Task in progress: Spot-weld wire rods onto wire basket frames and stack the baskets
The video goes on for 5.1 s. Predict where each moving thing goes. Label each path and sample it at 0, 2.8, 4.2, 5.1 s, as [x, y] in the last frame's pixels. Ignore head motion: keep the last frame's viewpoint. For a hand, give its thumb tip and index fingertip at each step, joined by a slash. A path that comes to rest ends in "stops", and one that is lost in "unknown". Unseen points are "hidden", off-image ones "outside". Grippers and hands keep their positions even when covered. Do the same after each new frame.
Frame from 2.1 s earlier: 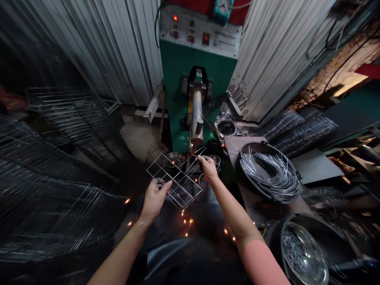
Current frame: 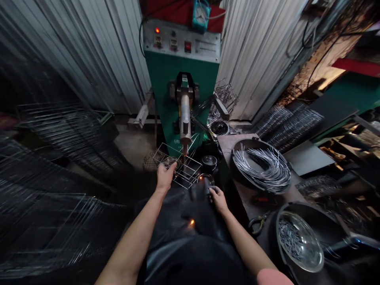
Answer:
wire basket frame: [178, 165] [165, 198] [165, 188] [166, 182]
left hand: [176, 164]/[169, 167] [158, 203]/[148, 199] [160, 191]/[153, 190] [162, 183]/[153, 183]

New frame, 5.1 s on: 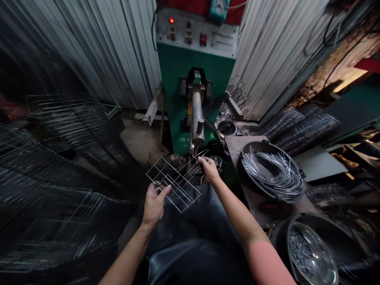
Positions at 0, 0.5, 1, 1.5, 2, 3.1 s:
wire basket frame: [175, 184] [174, 183] [173, 181] [172, 181] [170, 179] [186, 170]
left hand: [170, 185]/[161, 184] [170, 182]/[161, 181] [172, 182]/[161, 181] [171, 183]/[161, 182] [166, 179]/[156, 178] [187, 169]/[179, 169]
right hand: [198, 157]/[199, 163] [198, 155]/[199, 162] [201, 157]/[200, 156] [201, 157]/[200, 156] [196, 153]/[195, 154] [210, 167]/[207, 163]

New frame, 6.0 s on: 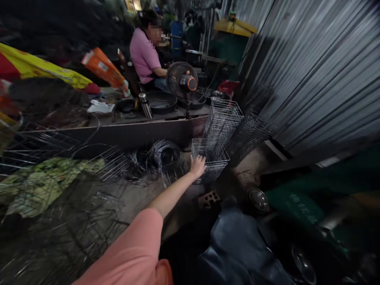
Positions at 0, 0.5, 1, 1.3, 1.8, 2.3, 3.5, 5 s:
wire basket frame: [210, 154] [230, 159] outside outside outside outside hidden [344, 265]
left hand: [204, 167]/[205, 162] [230, 158]/[228, 157] [308, 232]/[308, 213] [313, 262]/[299, 235] [307, 280]/[288, 250] [306, 282]/[288, 255] unknown

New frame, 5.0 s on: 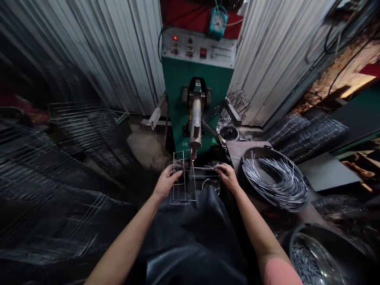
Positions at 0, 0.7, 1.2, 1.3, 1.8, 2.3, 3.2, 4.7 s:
wire basket frame: [183, 178] [183, 172] [182, 173] [182, 174] [180, 177] [184, 175] [184, 168] [169, 197]
curved wire rods: [205, 168] [203, 160] [203, 159] [203, 159] [209, 162] [210, 175] [200, 164] [202, 183]
left hand: [183, 171]/[181, 167] [183, 165]/[181, 162] [183, 164]/[181, 161] [183, 164]/[181, 161] [183, 164]/[182, 161] [183, 165]/[182, 162] [182, 163]/[179, 160] [150, 189]/[152, 184]
right hand: [216, 169]/[214, 169] [212, 160]/[210, 161] [212, 159]/[210, 160] [212, 159]/[210, 160] [228, 164]/[224, 159] [225, 178]/[222, 176] [203, 163]/[202, 164] [235, 183]/[235, 168]

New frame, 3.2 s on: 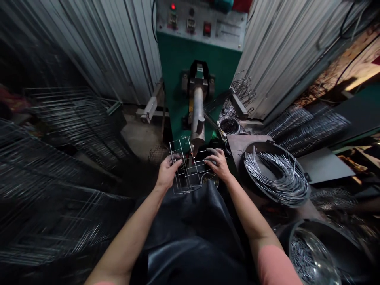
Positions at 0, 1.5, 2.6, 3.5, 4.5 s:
wire basket frame: [185, 165] [169, 198] [180, 200] [173, 198] [187, 174]
curved wire rods: [202, 162] [205, 183] [204, 187] [194, 177] [202, 164]
left hand: [183, 160]/[179, 157] [148, 191]/[150, 185] [164, 210]/[162, 199] [173, 191]/[166, 182] [184, 168]/[178, 159]
right hand: [205, 160]/[204, 161] [241, 183]/[241, 168] [203, 215]/[198, 213] [200, 176]/[198, 172] [202, 159]/[200, 160]

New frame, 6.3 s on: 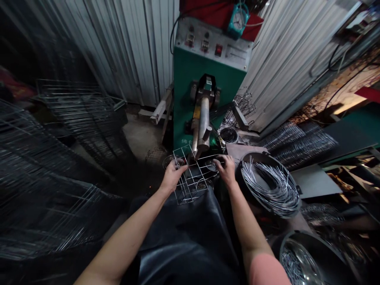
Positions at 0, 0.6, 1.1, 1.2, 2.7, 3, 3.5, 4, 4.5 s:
wire basket frame: [190, 174] [190, 172] [188, 172] [189, 172] [181, 181] [166, 208] [181, 229] [183, 236] [182, 237]
curved wire rods: [206, 162] [204, 160] [201, 159] [201, 159] [199, 164] [199, 178] [179, 184] [194, 165] [189, 167]
left hand: [187, 165]/[183, 161] [188, 173]/[180, 176] [186, 169]/[178, 172] [186, 169]/[178, 172] [178, 180]/[168, 181] [144, 208]/[139, 204] [137, 191]/[130, 167] [177, 171]/[179, 165] [175, 173]/[179, 166]
right hand: [212, 160]/[213, 160] [202, 150]/[204, 154] [199, 146]/[201, 149] [200, 146]/[202, 149] [205, 160]/[203, 164] [236, 191]/[238, 177] [196, 195]/[199, 191] [210, 169]/[205, 167] [202, 173]/[197, 168]

